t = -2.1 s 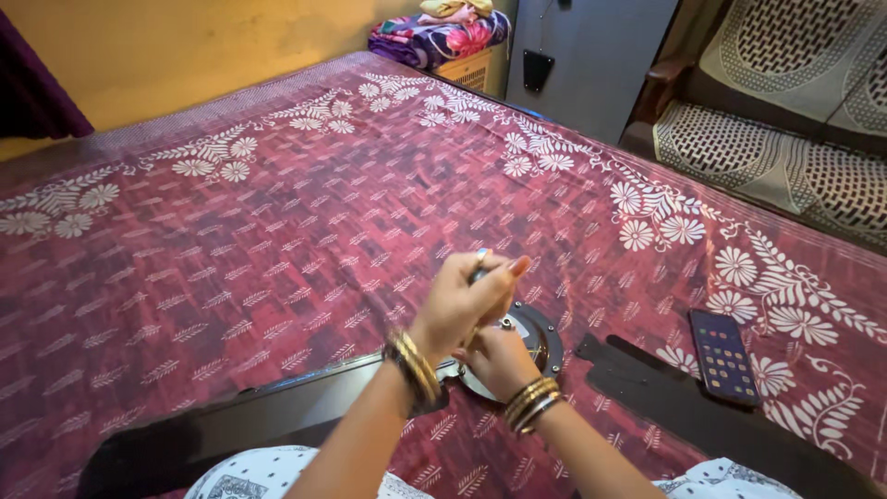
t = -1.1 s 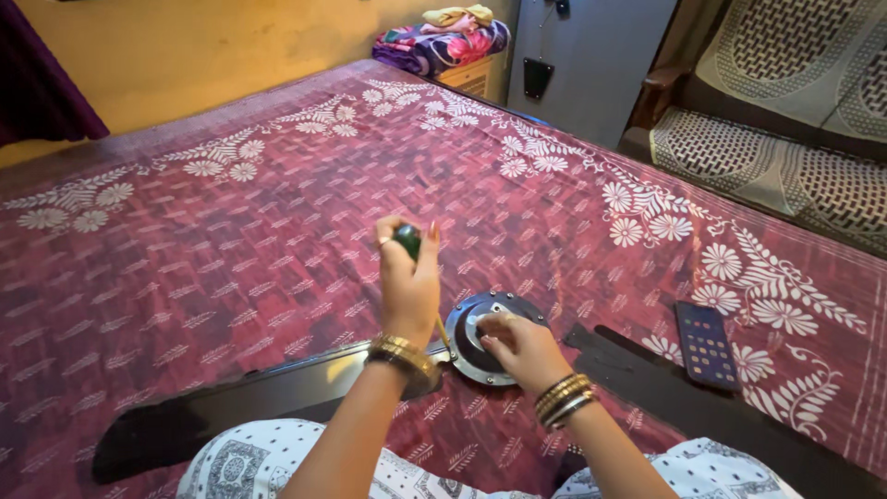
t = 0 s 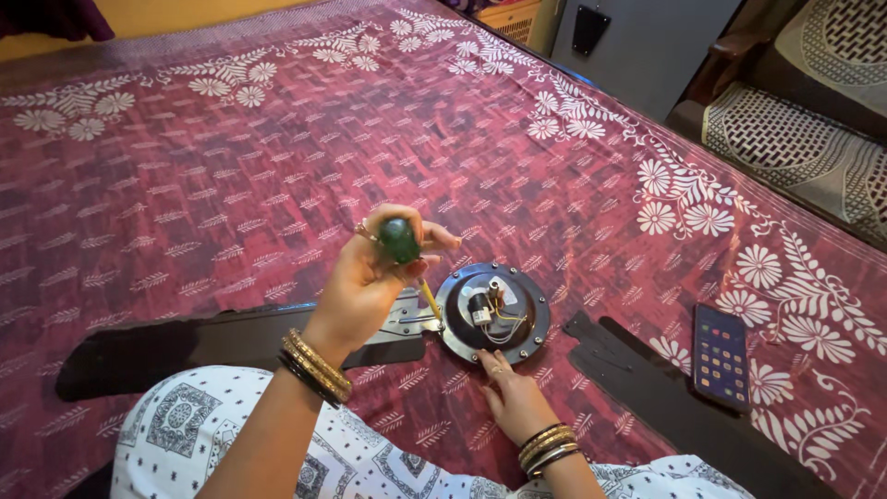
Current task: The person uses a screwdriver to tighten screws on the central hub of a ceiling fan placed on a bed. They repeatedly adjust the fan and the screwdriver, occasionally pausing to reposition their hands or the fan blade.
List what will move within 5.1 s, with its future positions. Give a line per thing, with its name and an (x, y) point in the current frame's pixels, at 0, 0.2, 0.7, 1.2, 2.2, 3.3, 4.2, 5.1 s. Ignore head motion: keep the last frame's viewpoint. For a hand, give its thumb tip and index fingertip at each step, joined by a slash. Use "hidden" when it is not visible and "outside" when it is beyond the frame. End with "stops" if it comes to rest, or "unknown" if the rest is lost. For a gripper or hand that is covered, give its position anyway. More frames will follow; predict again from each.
green-handled screwdriver with yellow shaft: (407, 255) (405, 254) (420, 235) (428, 230) (434, 232) (430, 232) (429, 233) (434, 225)
left hand: (417, 269)/(420, 229) (414, 265)/(419, 226) (429, 240)/(433, 211) (438, 236)/(446, 201) (440, 249)/(454, 208) (431, 249)/(446, 210) (431, 250)/(446, 212) (452, 239)/(452, 207)

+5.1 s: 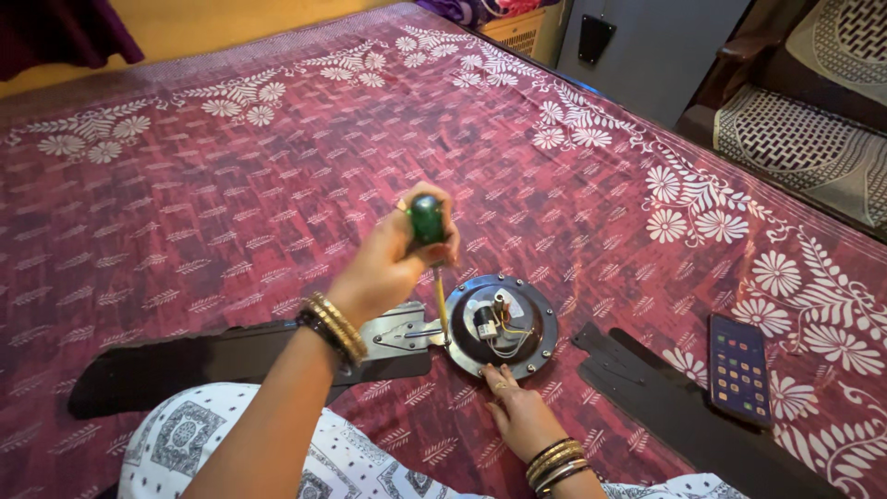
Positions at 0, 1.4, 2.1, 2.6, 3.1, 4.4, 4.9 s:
green-handled screwdriver with yellow shaft: (430, 238) (478, 253) (471, 268) (483, 238) (470, 232) (468, 224) (433, 229)
left hand: (449, 252)/(447, 220) (465, 272)/(482, 222) (500, 271)/(491, 221) (494, 227)/(519, 205) (482, 192)/(476, 177) (483, 181)/(489, 188) (453, 184)/(459, 191)
right hand: (493, 405)/(485, 365) (472, 307)/(469, 295) (466, 295)/(457, 278) (462, 301)/(456, 297) (447, 290)/(445, 275) (448, 300)/(450, 287) (486, 346)/(476, 323)

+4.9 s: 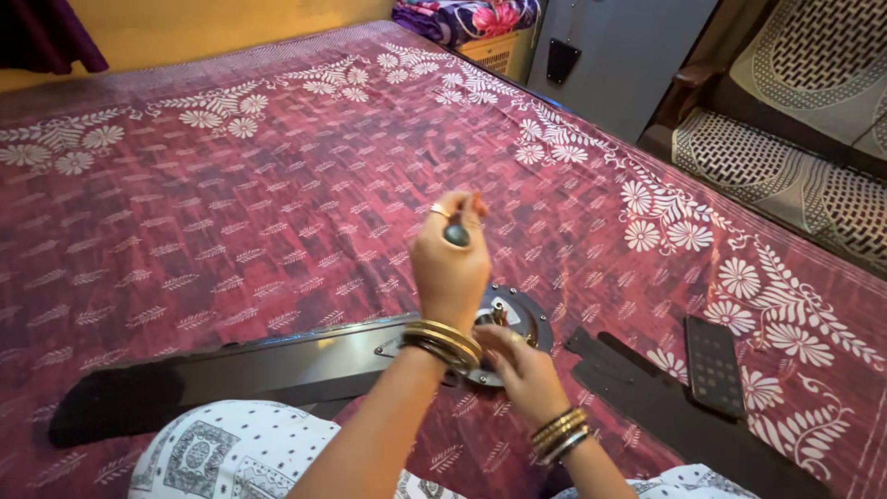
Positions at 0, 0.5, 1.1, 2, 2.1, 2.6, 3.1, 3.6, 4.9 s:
green-handled screwdriver with yellow shaft: (456, 238) (416, 230) (427, 234) (451, 223) (456, 227) (456, 242) (476, 249) (449, 281) (474, 256)
left hand: (477, 196)/(480, 202) (440, 177)/(448, 192) (446, 183)/(449, 195) (476, 185)/(476, 192) (491, 194)/(489, 205) (491, 206)/(474, 253) (511, 221)/(496, 252) (467, 174)/(518, 236) (461, 190)/(478, 259)
right hand: (493, 352)/(483, 330) (507, 393)/(500, 369) (503, 396)/(495, 372) (498, 400)/(492, 372) (496, 399)/(491, 370) (498, 365)/(491, 341) (446, 308)/(447, 289) (444, 310)/(435, 319) (461, 311)/(456, 306)

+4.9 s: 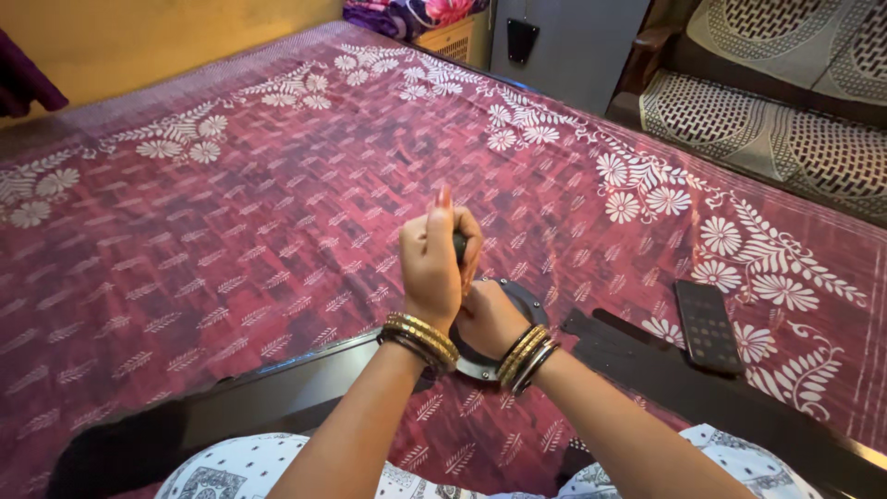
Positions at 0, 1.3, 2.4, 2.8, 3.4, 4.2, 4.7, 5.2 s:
green-handled screwdriver with yellow shaft: (459, 254) (460, 266) (459, 257) (459, 258) (457, 258) (438, 270) (430, 245) (436, 236)
left hand: (438, 192)/(463, 258) (442, 221)/(467, 280) (462, 212)/(462, 268) (464, 213)/(461, 269) (464, 210)/(456, 271) (451, 238)/(428, 285) (418, 203)/(432, 248) (413, 200)/(443, 243)
right hand: (453, 309)/(447, 304) (455, 310)/(449, 303) (443, 307)/(445, 296) (440, 309)/(447, 296) (438, 311)/(440, 294) (431, 319)/(433, 303) (431, 302)/(432, 295) (445, 302)/(443, 301)

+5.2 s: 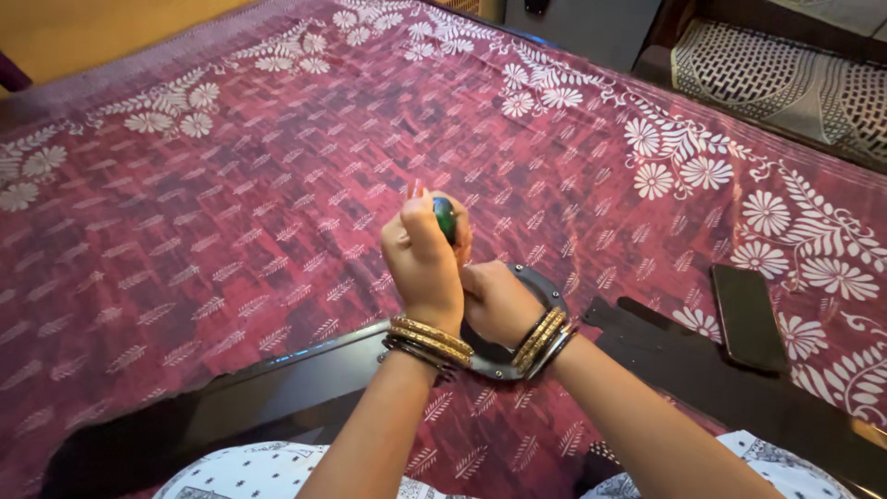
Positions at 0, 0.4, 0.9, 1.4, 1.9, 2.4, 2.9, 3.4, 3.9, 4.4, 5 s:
green-handled screwdriver with yellow shaft: (445, 227) (448, 270) (381, 326) (291, 311) (314, 313) (342, 319) (381, 333) (392, 341) (394, 344) (393, 344) (390, 323)
left hand: (416, 190)/(453, 240) (419, 211)/(455, 247) (400, 318)/(395, 301) (311, 299)/(298, 291) (338, 306)/(323, 294) (362, 316)/(353, 303) (405, 333)/(393, 318) (417, 342)/(404, 327) (416, 343)/(401, 330) (416, 344)/(403, 328) (414, 321)/(402, 307)
right hand: (457, 297)/(454, 295) (449, 305)/(451, 302) (519, 391)/(506, 361) (516, 405)/(497, 368) stops

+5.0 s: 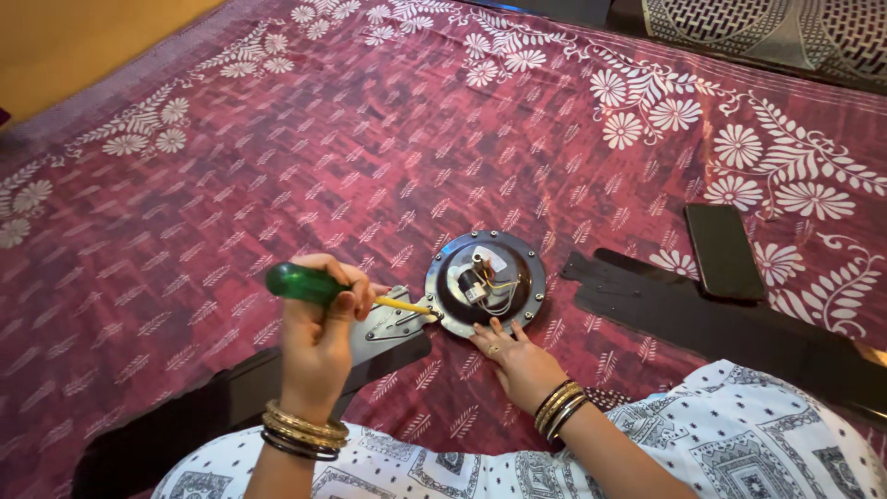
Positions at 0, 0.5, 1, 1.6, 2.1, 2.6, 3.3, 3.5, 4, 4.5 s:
green-handled screwdriver with yellow shaft: (333, 291) (383, 307) (321, 253) (306, 256) (305, 260) (277, 250) (282, 251) (292, 252) (297, 258) (288, 262)
left hand: (355, 286)/(345, 276) (413, 311)/(405, 297) (347, 254)/(333, 237) (329, 255)/(324, 245) (325, 260)/(325, 250) (302, 244)/(288, 236) (315, 245)/(274, 236) (322, 246)/(281, 234) (333, 254)/(291, 242) (325, 258)/(284, 240)
right hand: (497, 365)/(471, 332) (497, 366)/(473, 333) (446, 326)/(440, 301) (428, 316)/(430, 301) (425, 313)/(432, 290) (437, 323)/(447, 304) (436, 323)/(444, 290) (435, 323)/(443, 290) (432, 321)/(442, 290) (425, 315)/(439, 310)

